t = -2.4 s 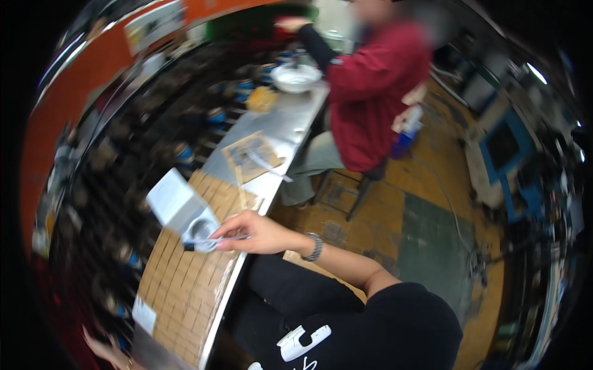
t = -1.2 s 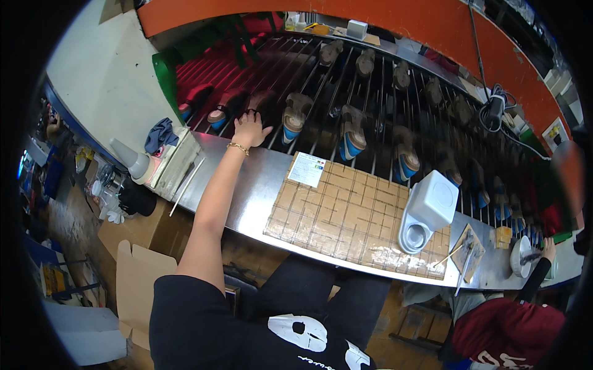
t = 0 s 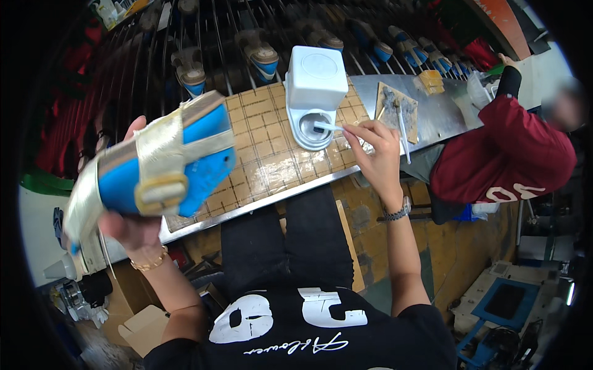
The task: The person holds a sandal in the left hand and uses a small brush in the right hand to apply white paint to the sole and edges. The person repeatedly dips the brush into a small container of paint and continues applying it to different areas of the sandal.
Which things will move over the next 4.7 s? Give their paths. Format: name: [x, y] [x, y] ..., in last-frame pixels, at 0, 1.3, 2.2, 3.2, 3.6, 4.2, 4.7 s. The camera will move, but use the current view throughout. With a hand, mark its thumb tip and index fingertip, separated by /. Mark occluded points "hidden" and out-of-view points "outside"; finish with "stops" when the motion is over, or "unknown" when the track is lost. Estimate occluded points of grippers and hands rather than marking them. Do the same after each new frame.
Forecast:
small pale-blue brush with black bristles: [334, 128] [322, 144] [341, 199] [327, 193] [323, 230] [311, 216] [306, 219]
cream-strapped cork sandal on blue last: [153, 171] [302, 194] [298, 199] [283, 183] [275, 180] [256, 160] [263, 158]
left hand: [88, 217]/[115, 125] [269, 199]/[238, 146] [268, 219]/[235, 152] [238, 186]/[201, 138] [256, 178]/[193, 140] [236, 138]/[159, 122] [253, 145]/[180, 118]
right hand: [350, 135]/[349, 127] [356, 151]/[353, 134] [373, 193]/[361, 175] [354, 193]/[351, 174] [340, 226]/[335, 213] [329, 218]/[327, 196] [318, 222]/[315, 204]

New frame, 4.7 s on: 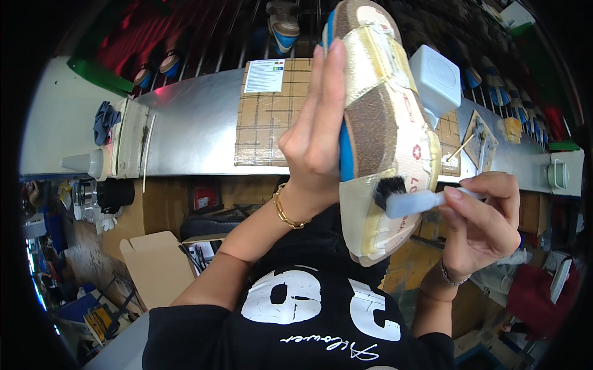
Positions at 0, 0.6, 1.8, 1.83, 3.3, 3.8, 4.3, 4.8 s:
small pale-blue brush with black bristles: [423, 200] [412, 231] [403, 239] [401, 218] [467, 153] [428, 127] [451, 120] [438, 137]
cream-strapped cork sandal on blue last: [382, 129] [387, 149] [362, 126] [362, 126] [283, 120] [292, 130] [337, 155] [400, 167]
left hand: [392, 112]/[343, 49] [385, 134]/[350, 54] [354, 108]/[328, 46] [353, 108]/[328, 45] [276, 135]/[272, 93] [229, 81]/[325, 72] [294, 103]/[340, 108] [367, 135]/[403, 151]
right hand: [427, 207]/[446, 188] [423, 234]/[431, 220] [397, 243]/[408, 229] [397, 235]/[410, 220] [468, 164]/[469, 153] [441, 138]/[442, 134] [463, 134]/[461, 128] [457, 154]/[467, 136]

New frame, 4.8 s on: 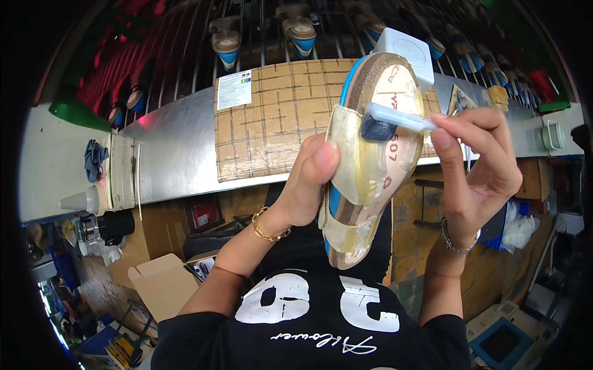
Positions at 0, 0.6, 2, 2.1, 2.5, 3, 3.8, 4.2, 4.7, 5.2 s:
small pale-blue brush with black bristles: [406, 120] [415, 155] [393, 138] [393, 150] [387, 190] [388, 205] [384, 189] [370, 209] [369, 213] [378, 253]
cream-strapped cork sandal on blue last: [371, 159] [368, 164] [345, 161] [345, 163] [335, 162] [333, 165] [263, 132] [240, 136] [277, 124] [328, 143]
left hand: [322, 134]/[377, 141] [321, 148]/[385, 142] [259, 95]/[353, 79] [261, 97]/[357, 81] [233, 94]/[339, 79] [226, 94]/[329, 72] [157, 152]/[196, 74] [139, 178]/[162, 82] [178, 100]/[243, 51] [243, 68]/[315, 54]
right hand: [431, 134]/[437, 114] [434, 159]/[442, 138] [420, 152]/[424, 136] [417, 152]/[420, 136] [413, 185]/[410, 160] [413, 203]/[410, 177] [400, 197]/[406, 175] [387, 218]/[390, 202] [387, 209]/[385, 194] [392, 231]/[388, 216]

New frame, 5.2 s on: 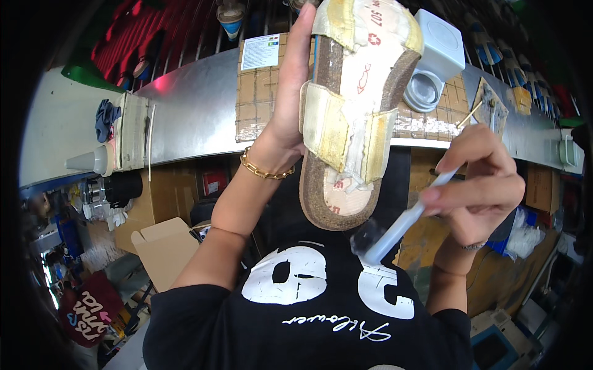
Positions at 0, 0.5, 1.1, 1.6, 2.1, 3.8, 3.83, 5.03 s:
small pale-blue brush with black bristles: [403, 224] [402, 209] [451, 153] [467, 89] [442, 117] [433, 117] [435, 111] [463, 120]
cream-strapped cork sandal on blue last: [357, 106] [365, 118] [363, 103] [191, 60] [181, 28] stops
cream-strapped cork sandal on blue last: [231, 16] [231, 16] [231, 16] [231, 16] [231, 16] [384, 136] [384, 137] [398, 133]
left hand: [278, 18]/[349, 19] [309, 16]/[360, 17] [304, 22]/[362, 27] [160, 64]/[193, 46] [171, 36]/[190, 26] [389, 129]/[359, 74] [388, 130]/[359, 75] [378, 132]/[352, 57]
right hand: [418, 202]/[418, 183] [423, 210]/[423, 183] [448, 141]/[451, 119] [462, 104]/[464, 93] [449, 123]/[449, 112] [456, 125]/[464, 107] [456, 121]/[464, 102] [480, 133]/[483, 108]

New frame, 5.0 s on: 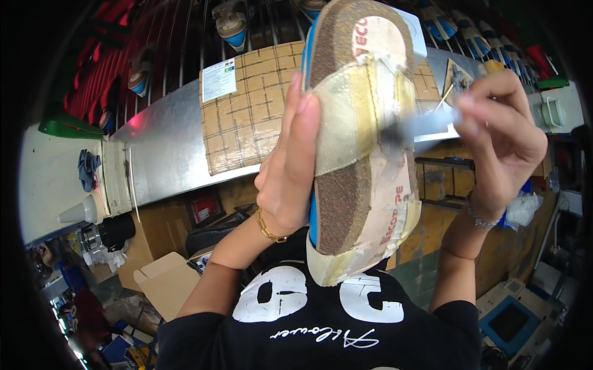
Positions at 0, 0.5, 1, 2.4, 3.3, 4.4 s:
small pale-blue brush with black bristles: [428, 122] [409, 121] [412, 176] [382, 205] [385, 229] [385, 202]
cream-strapped cork sandal on blue last: [363, 143] [352, 133] [345, 135] [339, 130] [326, 120] [306, 149]
left hand: [342, 146]/[295, 79] [337, 142]/[286, 77] [327, 134]/[273, 69] [334, 103]/[255, 44] [314, 98]/[258, 42] [320, 119]/[298, 59]
right hand: [449, 133]/[449, 105] [444, 135]/[448, 112] [429, 176]/[436, 149] [393, 201]/[401, 179] [391, 218]/[392, 209] [398, 202]/[400, 183]

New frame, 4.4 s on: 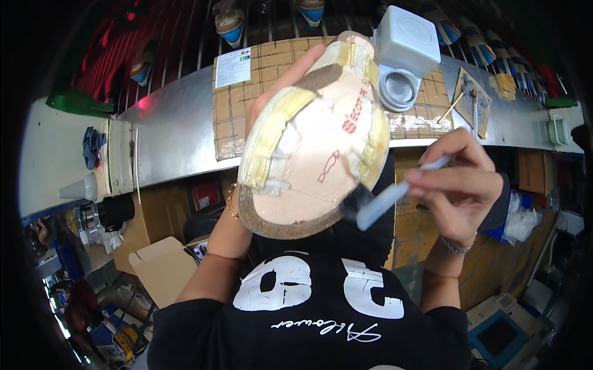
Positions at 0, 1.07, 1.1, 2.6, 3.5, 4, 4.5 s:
small pale-blue brush with black bristles: [394, 194] [432, 83] [435, 77] [437, 149] [416, 180] [395, 133] [402, 113]
cream-strapped cork sandal on blue last: [317, 139] [305, 119] [309, 122] [387, 143] [379, 148] [344, 130] [353, 137]
left hand: [335, 110]/[317, 51] [247, 78]/[306, 74] [252, 81]/[309, 75] [339, 114]/[401, 126] [311, 70]/[386, 81] [270, 50]/[353, 48] [269, 55]/[352, 42]
right hand: [405, 196]/[410, 176] [445, 96]/[445, 88] [449, 94]/[452, 82] [454, 151]/[468, 126] [438, 179]/[449, 157] [424, 135]/[427, 116] [430, 132]/[436, 110]

